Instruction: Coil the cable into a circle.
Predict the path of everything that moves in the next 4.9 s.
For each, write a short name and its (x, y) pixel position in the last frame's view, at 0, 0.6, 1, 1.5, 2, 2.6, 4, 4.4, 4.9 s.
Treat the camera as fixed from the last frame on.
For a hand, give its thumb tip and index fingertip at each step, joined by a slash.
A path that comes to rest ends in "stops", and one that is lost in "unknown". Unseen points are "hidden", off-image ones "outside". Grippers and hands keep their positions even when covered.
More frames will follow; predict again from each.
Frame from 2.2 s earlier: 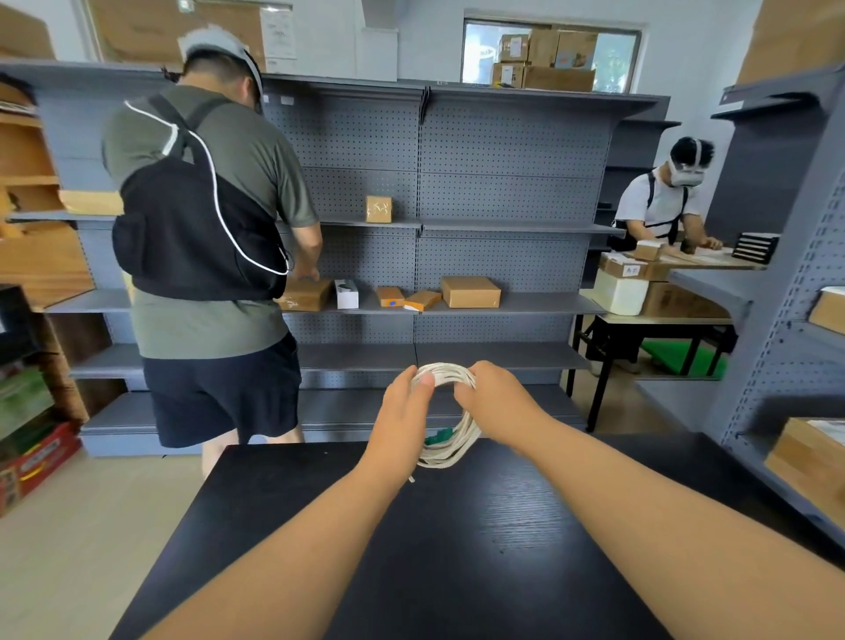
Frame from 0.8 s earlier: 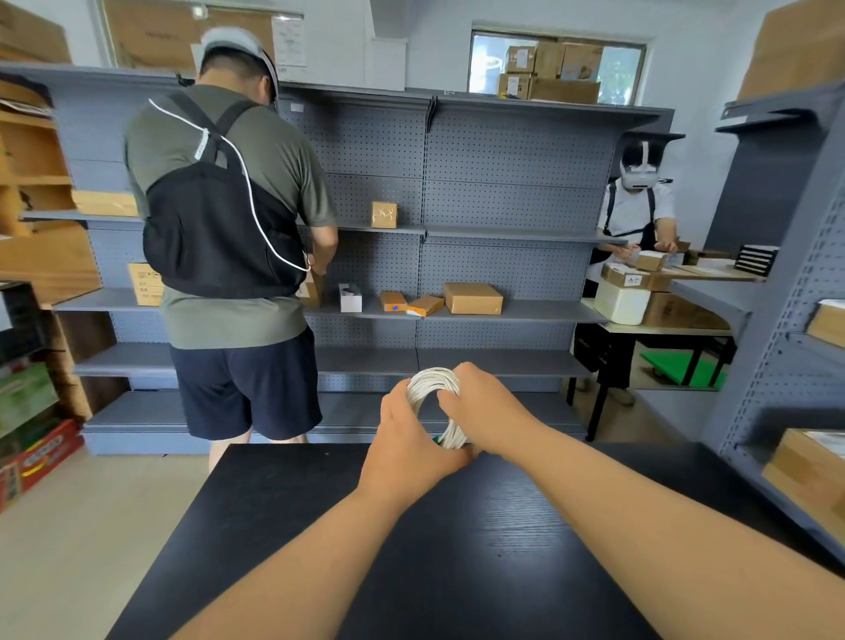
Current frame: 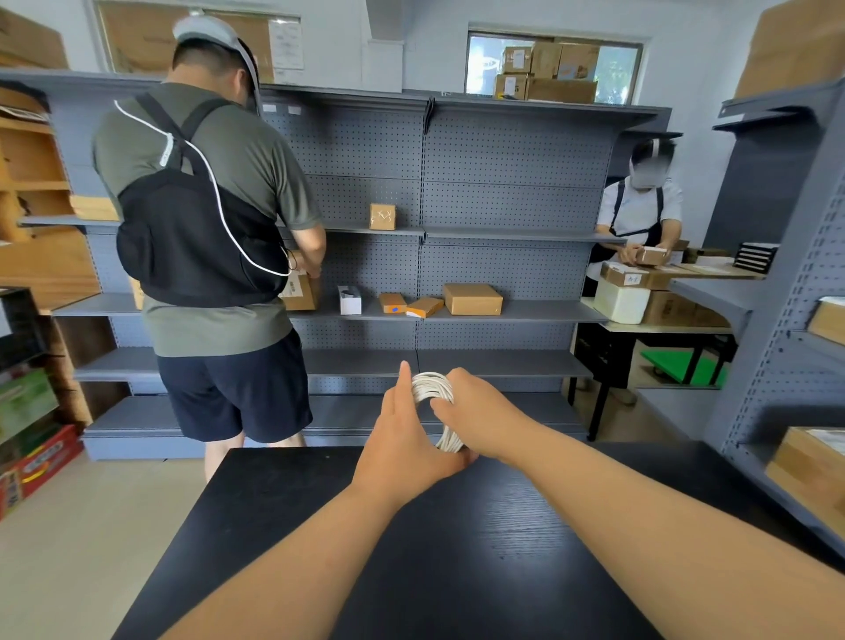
white cable: (434, 409) (430, 391) (424, 394) (431, 404) (431, 404) (436, 410) (436, 427) stops
left hand: (478, 453)/(403, 358) (443, 424)/(404, 345) (428, 428)/(399, 351) (433, 438)/(414, 360) (434, 439)/(411, 384) (419, 433)/(412, 407) (424, 444)/(420, 428) (429, 450)/(427, 431) (420, 434)/(422, 418)
right hand: (435, 397)/(448, 404) (431, 362)/(443, 336) (451, 417)/(423, 345) (433, 439)/(422, 350) (434, 440)/(424, 356) (437, 432)/(444, 394) (449, 445)/(447, 422) (453, 444)/(451, 424) (454, 436)/(450, 414)

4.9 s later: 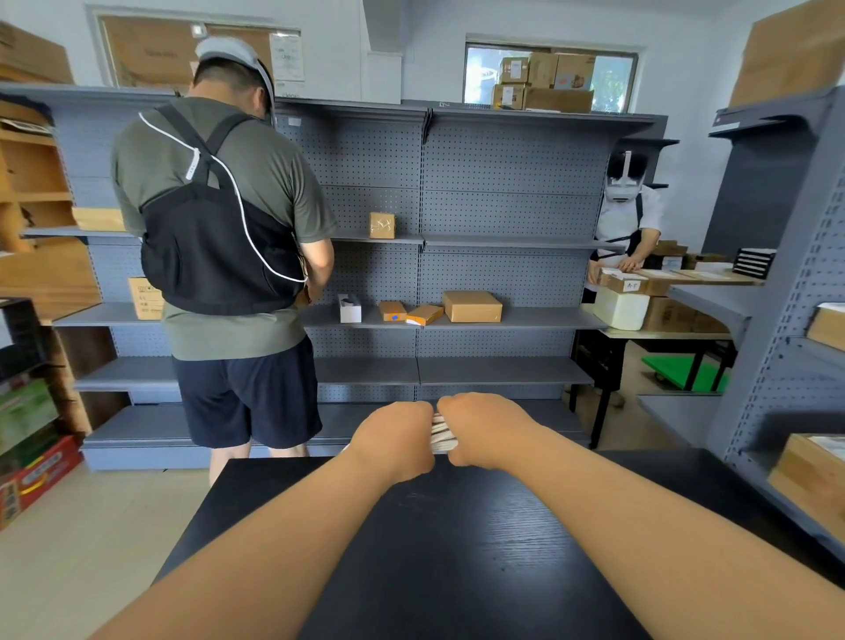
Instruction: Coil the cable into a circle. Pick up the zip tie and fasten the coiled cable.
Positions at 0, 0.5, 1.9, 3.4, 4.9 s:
white cable: (438, 435) (438, 419) (432, 430) (493, 524) (567, 517)
white zip tie: hidden hidden hidden (659, 611) (621, 543)
left hand: (419, 445)/(421, 428) (414, 417)/(417, 407) (409, 432)/(410, 420) (496, 546)/(494, 548) (584, 529)/(581, 531)
right hand: (453, 446)/(449, 425) (450, 427)/(449, 407) (435, 441)/(435, 413) (555, 497)/(568, 483) (613, 538)/(612, 539)

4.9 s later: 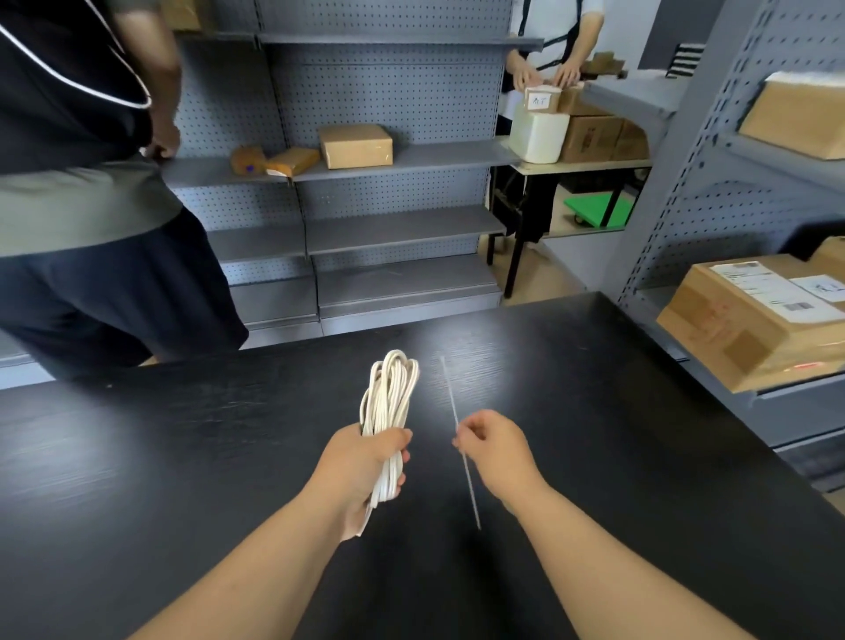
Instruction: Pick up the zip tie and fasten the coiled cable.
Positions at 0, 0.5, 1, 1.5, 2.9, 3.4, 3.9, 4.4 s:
white cable: (387, 422) (204, 392) outside outside outside outside outside outside
white zip tie: (461, 441) (228, 363) outside outside outside outside outside outside
left hand: (409, 435)/(405, 439) (231, 404)/(229, 405) outside outside outside outside outside outside
right hand: (458, 430)/(455, 433) (266, 352)/(252, 352) (28, 317)/outside (43, 340)/(12, 329) outside outside outside outside

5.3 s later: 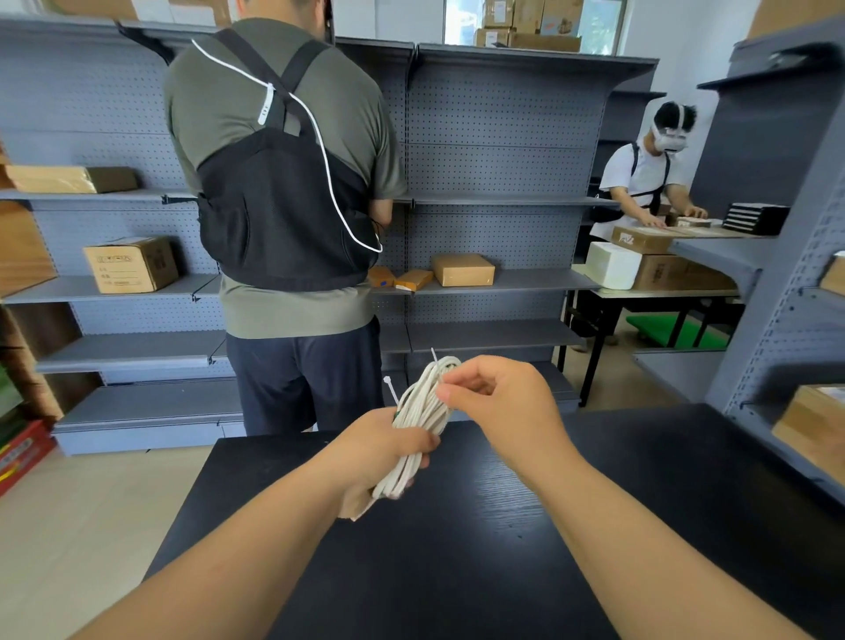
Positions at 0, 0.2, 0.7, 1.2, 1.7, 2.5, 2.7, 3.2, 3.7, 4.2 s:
white cable: (417, 425) (419, 442) (421, 432) (413, 422) (419, 417) (422, 413) (423, 413) (429, 414) (432, 426) (432, 426)
white zip tie: (401, 401) (414, 410) (421, 394) (418, 382) (423, 378) (426, 376) (426, 376) (431, 381) (432, 389) (433, 391)
left hand: (436, 444)/(433, 437) (443, 462)/(445, 459) (430, 455)/(428, 451) (420, 446)/(424, 441) (424, 441)/(426, 436) (427, 434)/(425, 432) (430, 430)/(425, 428) (424, 432)/(418, 426) (427, 439)/(422, 433) (428, 439)/(420, 434)
right hand: (436, 387)/(437, 383) (438, 401)/(442, 394) (439, 390)/(440, 388) (437, 385)/(424, 387) (440, 379)/(430, 378) (441, 379)/(430, 384) (442, 378)/(430, 384) (431, 389)/(443, 373) (430, 400)/(423, 358) (433, 401)/(424, 372)

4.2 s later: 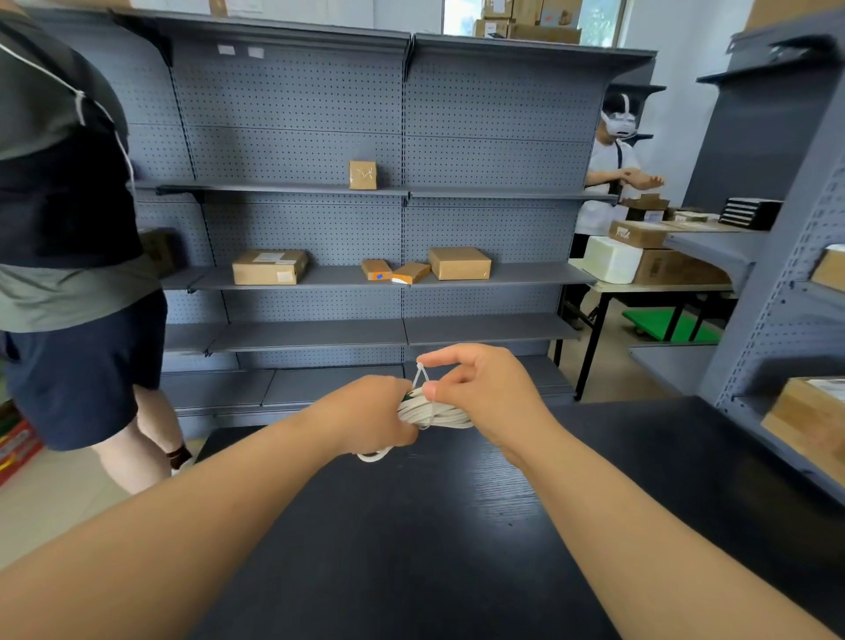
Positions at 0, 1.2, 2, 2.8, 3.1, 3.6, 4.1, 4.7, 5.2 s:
white cable: (421, 413) (421, 415) (428, 395) (425, 404) (421, 403) (424, 406) (416, 406) (417, 423) (418, 433)
white zip tie: (421, 379) (424, 378) (432, 369) (426, 373) (423, 374) (426, 372) (421, 375) (425, 400) (417, 408)
left hand: (416, 426)/(409, 421) (420, 431)/(415, 425) (409, 404)/(403, 391) (414, 416)/(403, 407) (414, 418)/(401, 407) (418, 419)/(405, 409) (410, 419)/(396, 411) (401, 435)/(396, 427) (410, 448)/(397, 440)
right hand: (420, 388)/(412, 359) (425, 379)/(423, 371) (437, 368)/(443, 363) (434, 372)/(429, 354) (431, 379)/(426, 360) (436, 370)/(435, 368) (418, 368)/(420, 355) (414, 380)/(412, 382) (408, 385)/(403, 387)

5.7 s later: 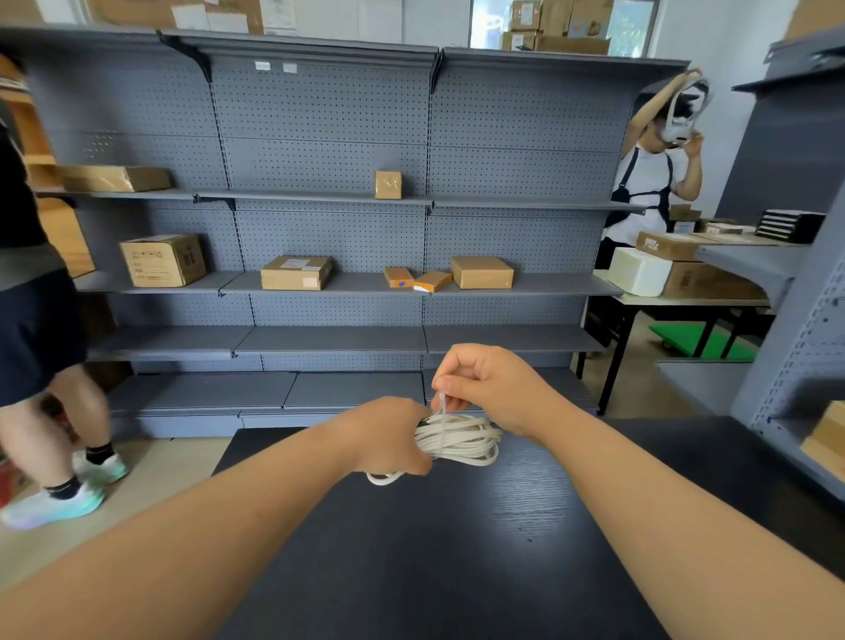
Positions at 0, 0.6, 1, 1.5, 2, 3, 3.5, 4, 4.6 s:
white cable: (437, 442) (436, 446) (450, 519) (474, 579) (470, 579) (468, 572) (467, 574) (469, 570) (474, 570)
white zip tie: (442, 416) (440, 420) (457, 500) (479, 560) (476, 561) (475, 561) (474, 560) (474, 558) (474, 552)
left hand: (423, 459)/(420, 451) (425, 462)/(419, 452) (442, 532)/(439, 515) (480, 590)/(475, 549) (481, 557)/(485, 549) (474, 568)/(477, 575) (477, 573)/(483, 569) (476, 568)/(471, 574) (473, 567)/(474, 569)
right hand: (434, 383)/(437, 389) (433, 385)/(433, 395) (454, 474)/(454, 481) (484, 548)/(481, 555) (479, 551)/(472, 556) (481, 537)/(476, 543) (476, 535)/(471, 541) (482, 531)/(473, 538) (474, 520)/(468, 519)

